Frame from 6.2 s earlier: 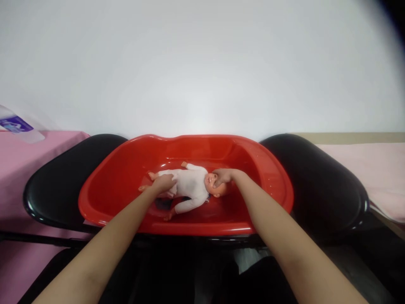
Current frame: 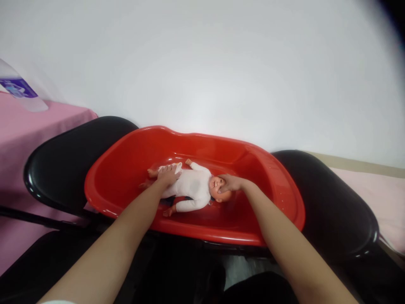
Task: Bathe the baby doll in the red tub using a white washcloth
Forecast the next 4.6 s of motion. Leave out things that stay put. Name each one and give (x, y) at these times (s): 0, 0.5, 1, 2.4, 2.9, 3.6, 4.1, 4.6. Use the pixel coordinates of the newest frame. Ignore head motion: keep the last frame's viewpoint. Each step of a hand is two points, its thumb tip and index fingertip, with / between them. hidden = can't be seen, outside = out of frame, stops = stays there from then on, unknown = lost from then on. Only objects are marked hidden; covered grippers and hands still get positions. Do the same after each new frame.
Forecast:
white washcloth: (175, 169) (204, 173) (207, 176) (173, 170) (178, 168) (185, 166) (200, 174) (202, 175)
left hand: (181, 172)/(176, 165) (205, 181)/(208, 175) (207, 173)/(206, 172) (175, 168)/(170, 169) unknown
right hand: (219, 194)/(215, 184) (219, 194)/(215, 183) (219, 194)/(215, 184) (217, 193)/(221, 167) (217, 192)/(221, 167) (218, 193)/(216, 179) (218, 193)/(214, 182) (218, 192)/(215, 183)

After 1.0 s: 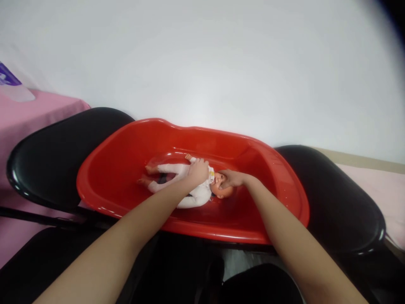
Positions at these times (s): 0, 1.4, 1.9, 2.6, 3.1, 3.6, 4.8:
white washcloth: (208, 172) (172, 165) (177, 164) (185, 161) (200, 170) (202, 171) (178, 162)
left hand: (208, 168)/(207, 168) (174, 163)/(170, 165) unknown
right hand: (221, 190)/(216, 180) (218, 189)/(223, 162) (218, 189)/(222, 163) (219, 189)/(218, 175) (219, 189)/(215, 179) stops

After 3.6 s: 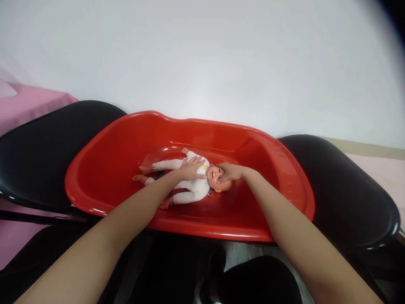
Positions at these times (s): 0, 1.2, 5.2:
white washcloth: (201, 165) (175, 157) hidden
left hand: (205, 176)/(206, 161) (179, 157)/(174, 151) unknown

